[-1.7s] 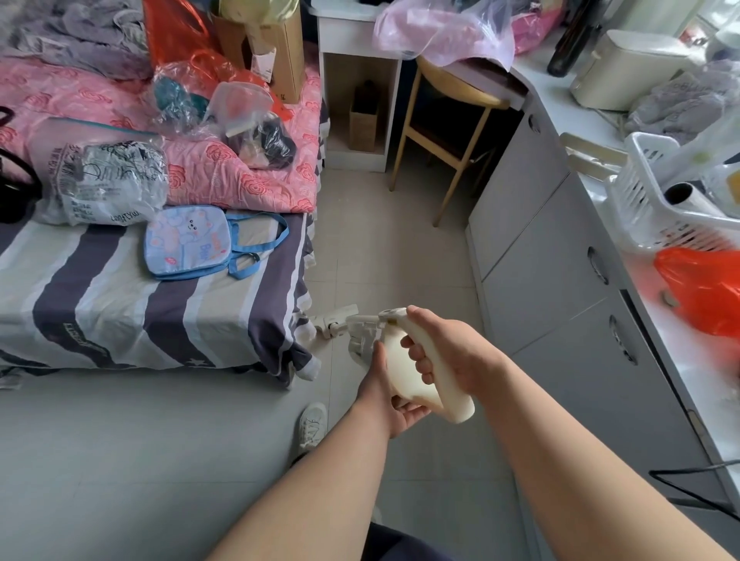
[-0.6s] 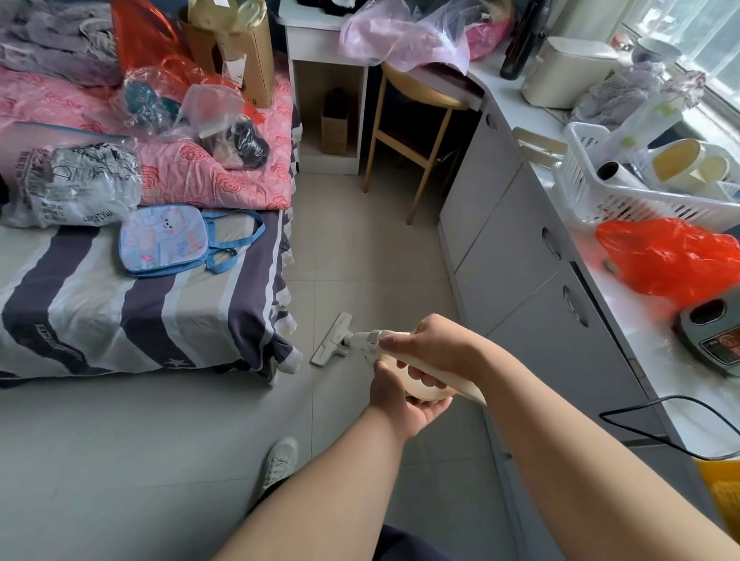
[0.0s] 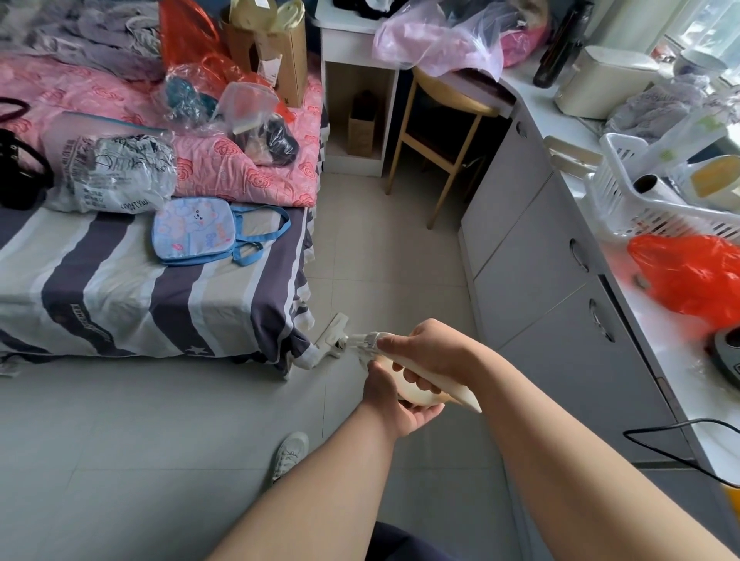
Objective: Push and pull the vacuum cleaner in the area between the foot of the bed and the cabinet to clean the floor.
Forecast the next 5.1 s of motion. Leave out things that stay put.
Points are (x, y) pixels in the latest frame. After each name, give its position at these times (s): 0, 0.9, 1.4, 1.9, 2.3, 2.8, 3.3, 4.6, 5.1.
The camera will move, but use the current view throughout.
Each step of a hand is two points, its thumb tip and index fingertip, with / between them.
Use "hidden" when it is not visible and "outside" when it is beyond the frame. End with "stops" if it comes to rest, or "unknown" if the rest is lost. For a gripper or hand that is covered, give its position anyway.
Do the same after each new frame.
cream stick vacuum cleaner: (405, 376) (328, 473) outside outside (308, 502) (281, 369) (275, 310) (348, 206) (340, 169)
left hand: (391, 351)/(417, 359) (331, 431)/(360, 451) (322, 511)/(348, 537) outside (312, 479)/(334, 498) (288, 363)/(303, 381) (280, 312)/(294, 328) (340, 209)/(355, 222) (336, 174)/(347, 188)
right hand: (379, 340)/(399, 374) (311, 430)/(316, 465) (292, 517)/outside outside (318, 454)/(312, 488) (292, 322)/(282, 348) (287, 266)/(277, 288) (354, 171)/(354, 178) (347, 136)/(347, 142)

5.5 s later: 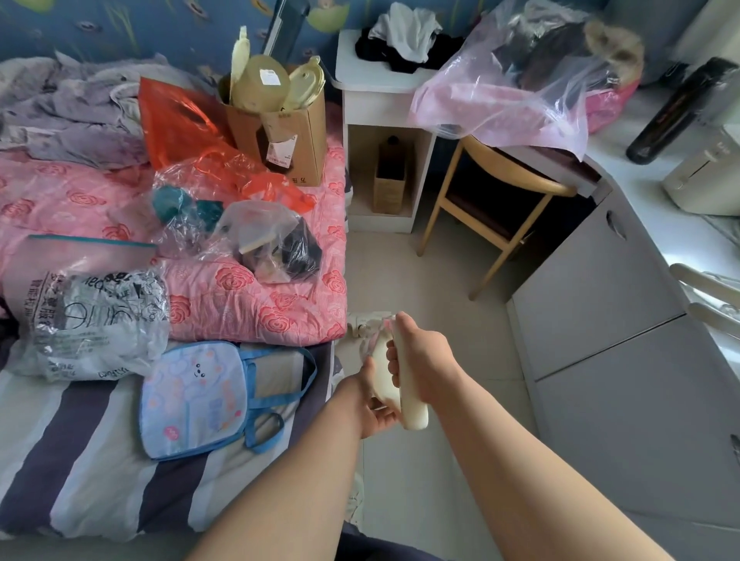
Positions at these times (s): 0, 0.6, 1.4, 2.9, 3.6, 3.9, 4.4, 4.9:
cream stick vacuum cleaner: (384, 368) (379, 322) (399, 276) (395, 361) (414, 313) (424, 291) (430, 275) (418, 255)
left hand: (377, 358)/(395, 381) (373, 316)/(387, 333) (390, 276)/(408, 291) (392, 343)/(413, 369) (407, 309)/(420, 328) (414, 285)/(429, 306) (419, 271)/(433, 290) (411, 251)/(425, 271)
right hand: (394, 326)/(393, 346) (390, 279)/(389, 294) (409, 239)/(410, 251) (404, 315)/(399, 339) (424, 273)/(425, 289) (434, 249)/(437, 265) (439, 233)/(442, 248) (431, 213)/(430, 228)

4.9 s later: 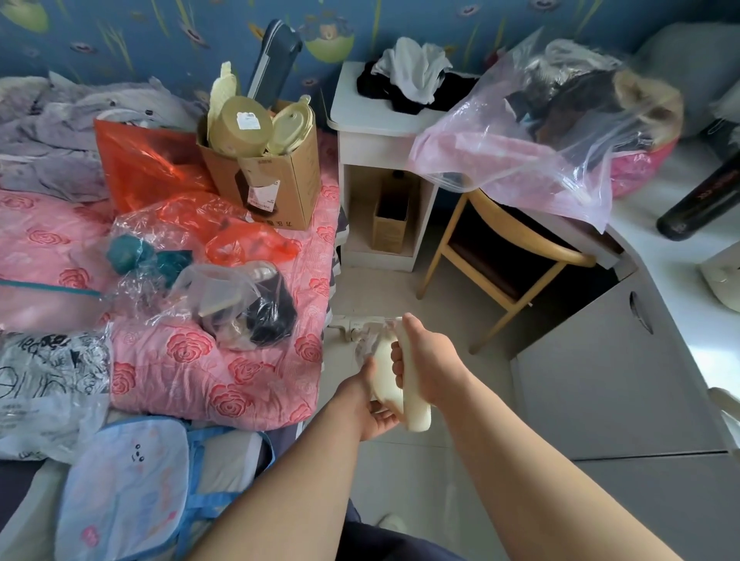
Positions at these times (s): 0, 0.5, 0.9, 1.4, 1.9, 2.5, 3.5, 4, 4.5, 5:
cream stick vacuum cleaner: (385, 370) (365, 345) (354, 334) (360, 315) (377, 288) (395, 267) (368, 235) (359, 232) (361, 234) (382, 255)
left hand: (380, 356)/(395, 382) (364, 337)/(377, 360) (356, 329)/(365, 353) (361, 310)/(370, 332) (380, 286)/(387, 303) (395, 264)/(404, 281) (373, 232)/(378, 248) (365, 230)/(369, 246) (365, 231)/(371, 248) (386, 251)/(394, 267)
right hand: (402, 322)/(398, 346) (378, 302)/(372, 325) (364, 293)/(361, 314) (370, 275)/(366, 295) (389, 250)/(382, 269) (403, 228)/(400, 246) (382, 200)/(373, 217) (373, 197)/(363, 212) (375, 198)/(366, 215) (394, 216)/(387, 236)

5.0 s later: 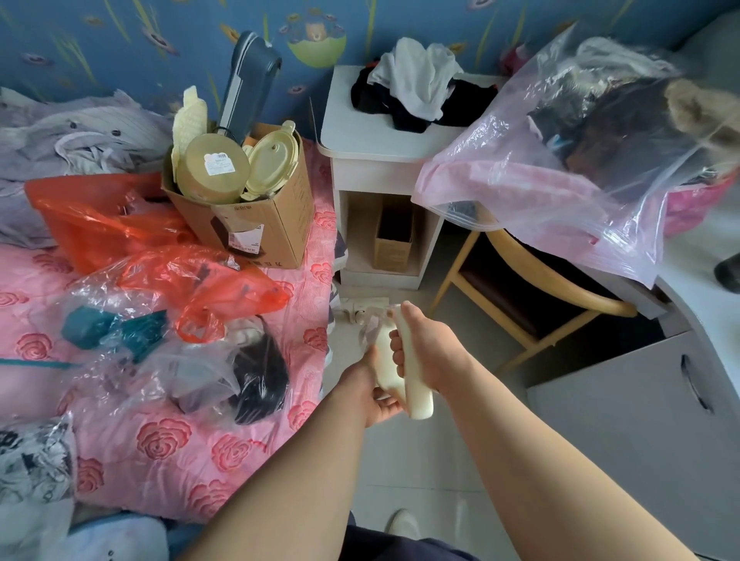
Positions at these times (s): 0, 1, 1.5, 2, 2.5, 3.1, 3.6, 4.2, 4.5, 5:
cream stick vacuum cleaner: (386, 356) (415, 439) (374, 382) (356, 347) (343, 345) (356, 401) (385, 478) outside outside outside
left hand: (391, 344)/(401, 367) (408, 419)/(425, 440) (367, 371)/(383, 388) (353, 340)/(365, 357) (343, 341)/(352, 354) (353, 383)/(369, 406) (377, 454)/(398, 475) outside outside outside
right hand: (400, 308)/(391, 337) (426, 386)/(424, 421) (385, 334)/(379, 360) (368, 300)/(361, 326) (355, 301)/(347, 327) (369, 353)/(363, 385) (393, 426)/(395, 464) (426, 558)/outside outside outside

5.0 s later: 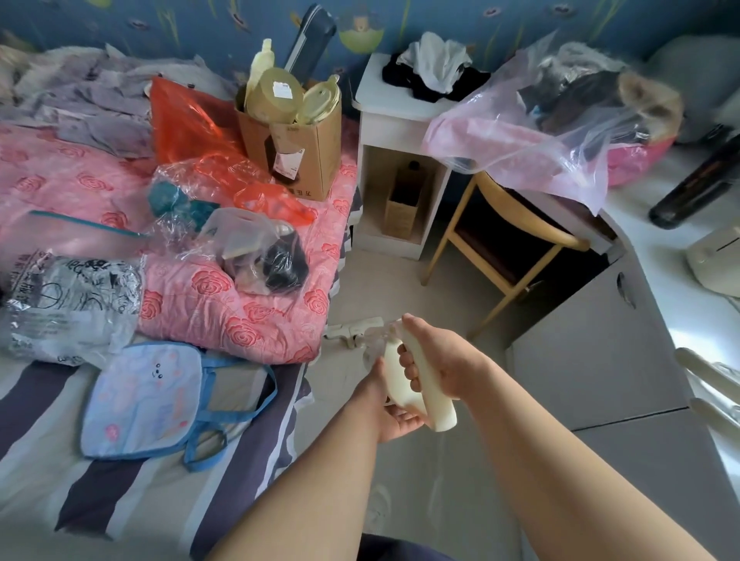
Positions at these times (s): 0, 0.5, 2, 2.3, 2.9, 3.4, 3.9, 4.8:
cream stick vacuum cleaner: (397, 372) (367, 421) outside outside outside outside outside outside
left hand: (392, 356)/(414, 381) (365, 396)/(384, 431) (447, 516)/(477, 560) (472, 530)/outside outside outside outside outside
right hand: (400, 321)/(401, 354) (376, 362)/(371, 398) (463, 547)/outside (478, 555)/outside outside outside outside outside

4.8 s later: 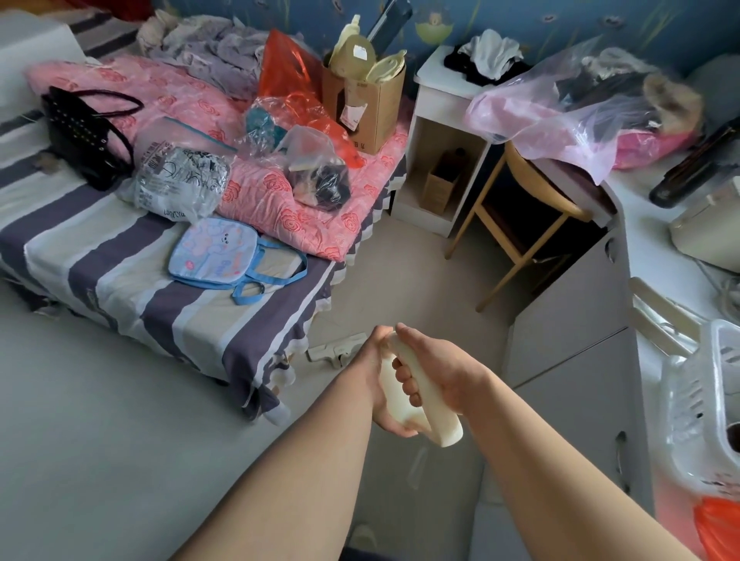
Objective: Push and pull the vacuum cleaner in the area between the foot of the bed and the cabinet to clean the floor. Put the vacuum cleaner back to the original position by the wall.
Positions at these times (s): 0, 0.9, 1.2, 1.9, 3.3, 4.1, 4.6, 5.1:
cream stick vacuum cleaner: (395, 384) (405, 417) (389, 414) (345, 405) outside outside outside outside
left hand: (408, 343)/(399, 369) (390, 363)/(414, 397) (371, 377)/(402, 406) (325, 377)/(359, 392) outside outside outside outside
right hand: (395, 329)/(396, 365) (406, 353)/(408, 395) (383, 345)/(387, 384) (310, 328)/(315, 369) outside unknown

